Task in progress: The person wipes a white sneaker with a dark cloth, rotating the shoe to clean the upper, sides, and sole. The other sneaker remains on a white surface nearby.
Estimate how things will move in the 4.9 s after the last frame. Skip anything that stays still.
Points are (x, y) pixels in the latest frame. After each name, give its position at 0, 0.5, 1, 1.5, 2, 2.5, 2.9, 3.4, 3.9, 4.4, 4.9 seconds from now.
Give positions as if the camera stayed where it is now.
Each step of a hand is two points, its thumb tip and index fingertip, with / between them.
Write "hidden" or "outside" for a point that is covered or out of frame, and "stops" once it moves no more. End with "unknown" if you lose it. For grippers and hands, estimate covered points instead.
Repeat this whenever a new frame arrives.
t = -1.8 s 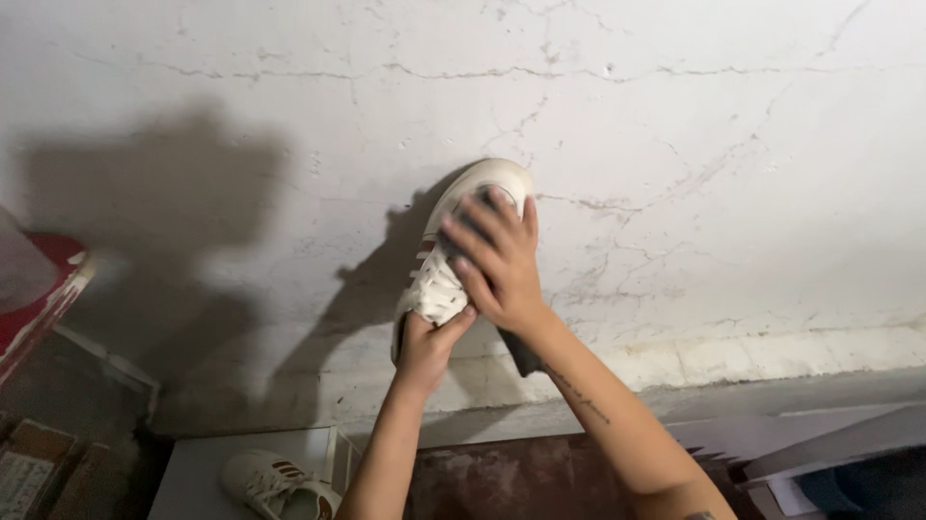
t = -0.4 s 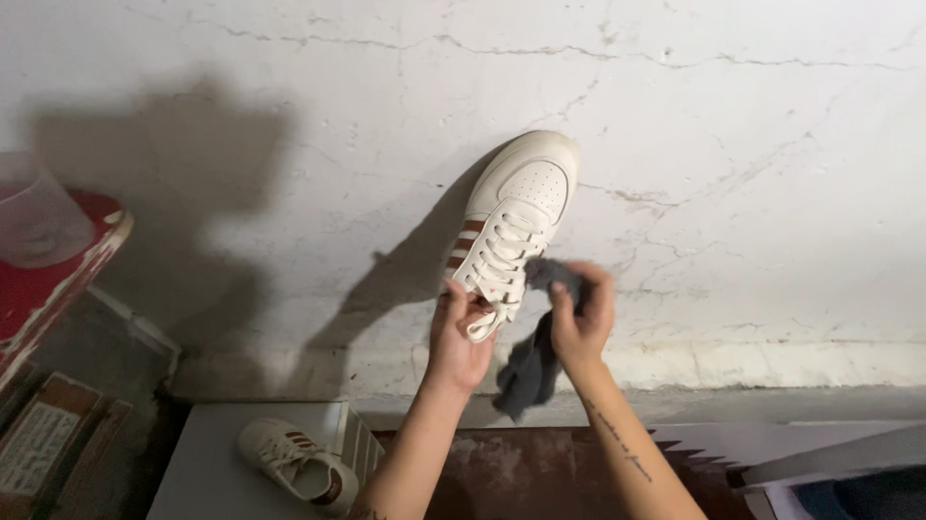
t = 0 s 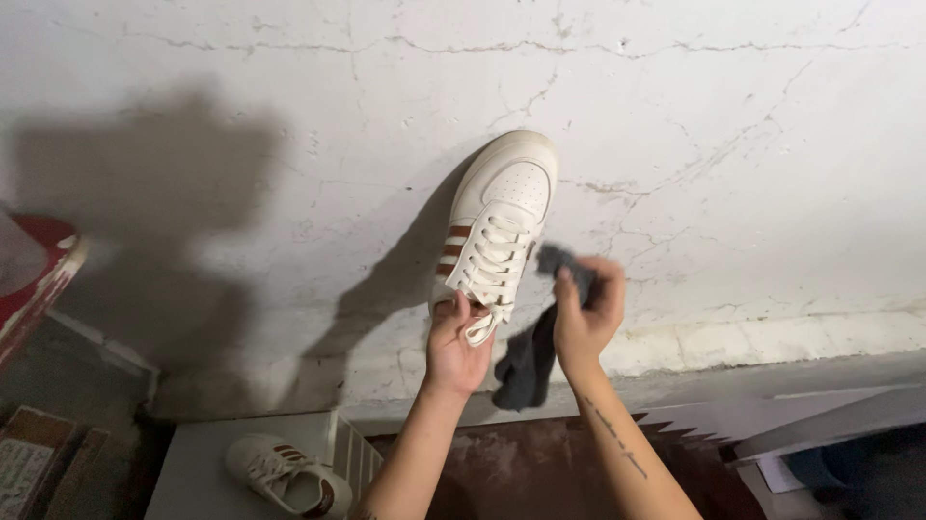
white sneaker with brown stripes: (495, 235) (492, 237) (477, 239) (482, 252) (449, 285) (415, 330) (363, 385) (313, 429) (238, 439) (264, 375) (291, 360)
dark gray cloth: (538, 326) (508, 357) (506, 256) (534, 326) (528, 281) (488, 326) (453, 375) (386, 412) (218, 381) (257, 354) (380, 419)
left hand: (457, 291)/(477, 263) (449, 281)/(466, 255) (437, 280)/(460, 256) (426, 274)/(461, 255) (464, 301)/(471, 289) (438, 339)/(445, 329) (376, 393)/(385, 385) (284, 462)/(297, 435) (201, 478)/(217, 442) (235, 415)/(246, 390) (257, 393)/(263, 378)
right hand: (563, 270)/(579, 263) (524, 305)/(514, 296) (509, 287)/(489, 268) (522, 275)/(500, 271) (540, 232)/(529, 217) (479, 284)/(464, 272) (435, 311)/(419, 297) (377, 344)/(361, 348) (242, 419)/(219, 394) (278, 394)/(263, 358) (398, 307)/(391, 312)

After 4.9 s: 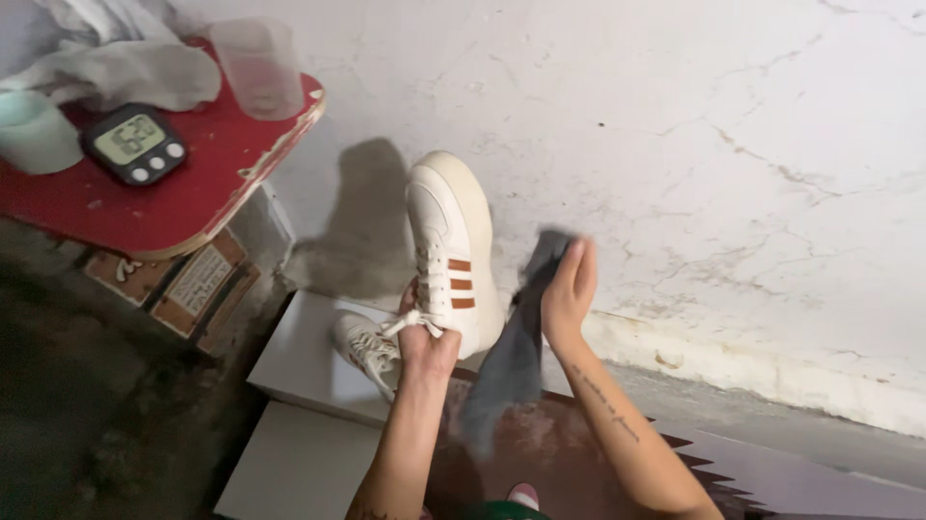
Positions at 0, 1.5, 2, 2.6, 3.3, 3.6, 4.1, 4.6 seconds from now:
white sneaker with brown stripes: (451, 260) (518, 272) (498, 284) (506, 277) (460, 284) (465, 328) (474, 352) (455, 331)
dark gray cloth: (518, 339) (658, 239) (561, 272) (578, 291) (538, 332) (552, 308) (448, 285) (456, 309)
left hand: (415, 277)/(426, 266) (545, 288)/(543, 272) (550, 318)/(542, 305) (478, 253)/(503, 250) (389, 260)/(404, 244) (396, 274)/(425, 272) (419, 280)/(438, 274) (404, 286)/(426, 278)
right hand: (574, 246)/(559, 249) (696, 228)/(653, 224) (563, 296)/(538, 264) (554, 329)/(594, 262) (563, 334)/(534, 301) (563, 268)/(556, 246) (458, 310)/(447, 264) (472, 332)/(451, 315)

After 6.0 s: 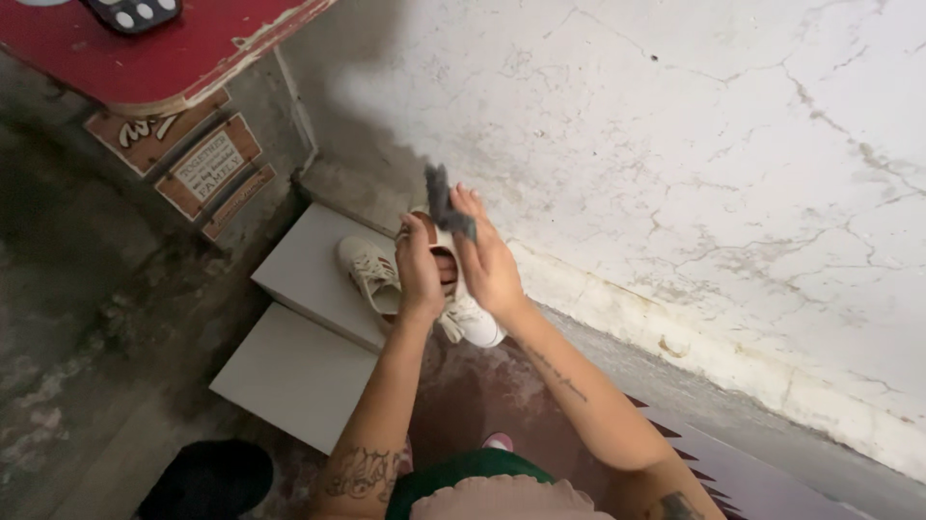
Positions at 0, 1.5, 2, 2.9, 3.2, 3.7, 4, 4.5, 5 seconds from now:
white sneaker with brown stripes: (459, 285) (451, 307) (451, 252) (444, 268) (426, 272) (440, 248) (479, 268) (445, 214) (314, 291)
dark gray cloth: (446, 205) (441, 229) (456, 232) (462, 262) (456, 240) (521, 234) (513, 206) (527, 309) (467, 324)
left hand: (404, 216)/(436, 231) (406, 222)/(455, 219) (405, 218)/(446, 214) (411, 215)/(447, 211) (360, 221)/(384, 209) (383, 193)/(408, 203) (445, 189)/(481, 206) (412, 169)/(417, 162) (374, 312)/(360, 293)
right hand: (460, 245)/(457, 206) (451, 235)/(446, 229) (460, 253)/(459, 227) (459, 213)/(451, 189) (461, 267)/(464, 232) (523, 211)/(526, 212) (483, 202)/(474, 167) (550, 273)/(546, 274) (454, 290)/(457, 288)

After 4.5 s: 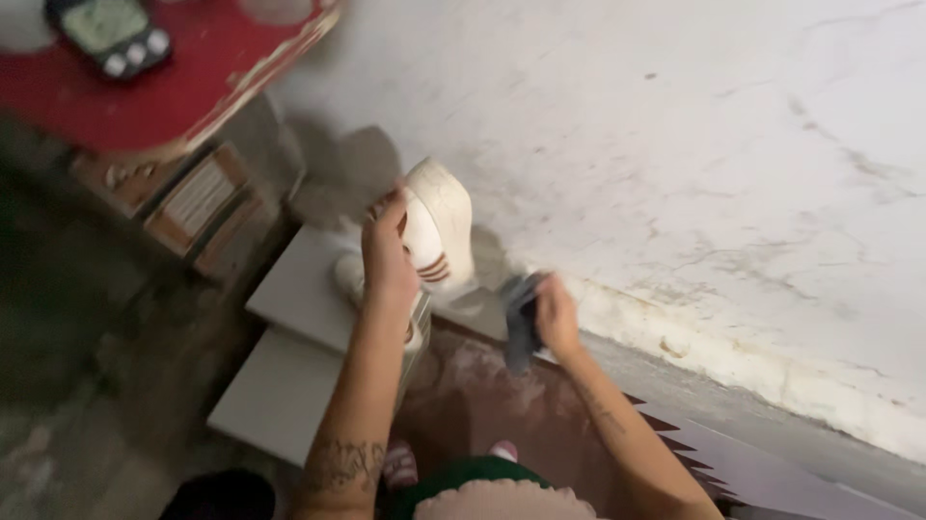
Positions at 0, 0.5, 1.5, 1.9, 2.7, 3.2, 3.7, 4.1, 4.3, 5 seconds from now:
white sneaker with brown stripes: (434, 234) (304, 312) (326, 307) stops
white sneaker with brown stripes: (354, 286) (354, 286) (365, 294) (356, 246) (764, 208) (886, 240) (888, 224) (809, 180) (783, 154) (809, 81)
dark gray cloth: (521, 321) (461, 337) (445, 384) (446, 359) (478, 313) (634, 331) (758, 218) (732, 228) (713, 242) (716, 173)
left hand: (399, 190)/(403, 182) (366, 331)/(351, 311) (386, 348)/(379, 333) (428, 295)/(422, 285) (549, 210)/(601, 197) (644, 244)/(656, 248) (668, 286)/(661, 267) (616, 231)/(641, 227) (602, 211)/(632, 207) (622, 134)/(657, 148)
right hand: (542, 284)/(538, 285) (446, 304)/(449, 301) (438, 348)/(433, 339) (439, 307)/(433, 301) (490, 305)/(502, 271) (657, 301)/(679, 294) (748, 247)/(762, 221) (744, 243)/(739, 216) (740, 237)/(740, 205) (725, 217)/(730, 174)

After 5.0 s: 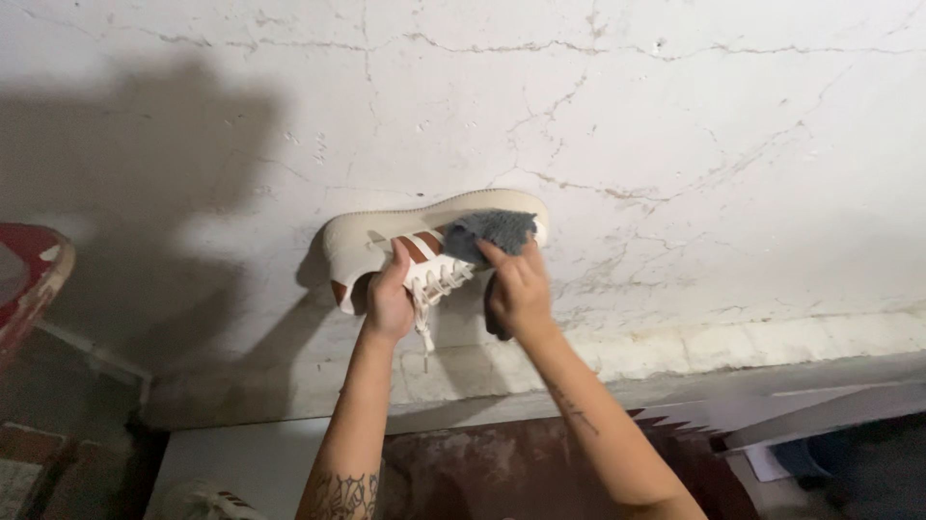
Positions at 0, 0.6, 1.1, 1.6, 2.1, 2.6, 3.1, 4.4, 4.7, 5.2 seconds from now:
white sneaker with brown stripes: (427, 250) (436, 245) (433, 249) (425, 246) (423, 360) (404, 376) (407, 376) (439, 191) (441, 202) (440, 209)
dark gray cloth: (489, 243) (515, 261) (552, 285) (556, 314) (505, 364) (504, 379) (500, 380) (583, 281) (538, 202) (549, 223)
left hand: (396, 243)/(439, 234) (382, 229)/(437, 223) (386, 235)/(433, 227) (374, 238)/(415, 228) (405, 358)/(423, 354) (393, 373)/(409, 370) (394, 374)/(411, 369) (378, 167)/(435, 158) (380, 174)/(436, 173) (374, 181)/(435, 174)
right hand: (518, 272)/(496, 243) (532, 260)/(519, 230) (588, 230)/(593, 233) (571, 271)/(584, 290) (513, 342)/(514, 338) (512, 393)/(541, 397) (514, 392)/(518, 395) (606, 223)/(631, 183) (537, 237)/(506, 180) (542, 249)/(508, 192)

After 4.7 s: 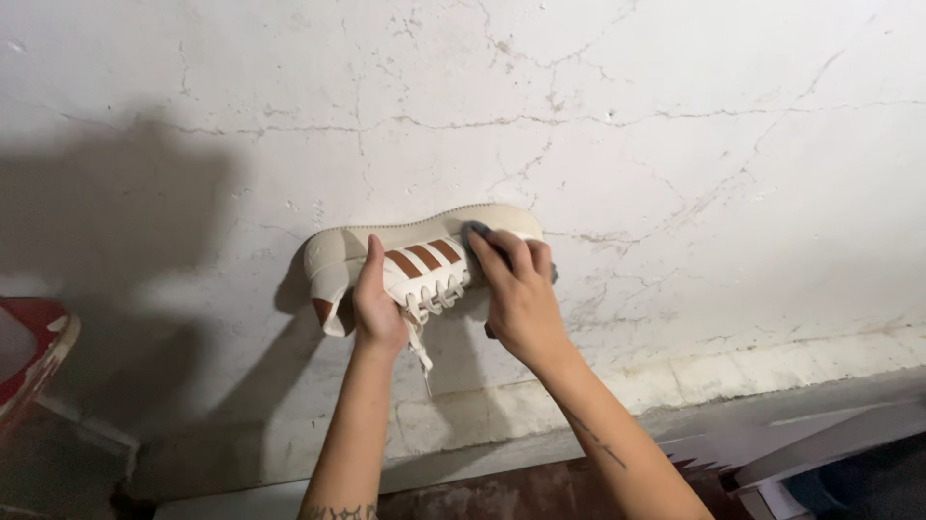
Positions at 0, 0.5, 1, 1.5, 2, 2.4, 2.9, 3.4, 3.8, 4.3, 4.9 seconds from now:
dark gray cloth: (506, 257) (517, 274) (547, 288) (564, 291) (538, 274) (522, 302) (507, 273) (513, 277) (465, 298) (454, 305) (443, 308)
left hand: (367, 242)/(417, 238) (362, 249)/(416, 239) (360, 247)/(406, 235) (361, 245)/(404, 231) (358, 245)/(407, 236) (351, 252)/(406, 240) (339, 253)/(400, 236) stops
right hand: (509, 288)/(476, 240) (514, 298)/(479, 250) (513, 291)/(481, 249) (540, 286)/(506, 239) (506, 290)/(489, 243) (492, 304)/(466, 266) (474, 287)/(442, 247) (461, 282)/(433, 245) (468, 324)/(415, 298) (440, 332)/(406, 304) (425, 308)/(392, 268)

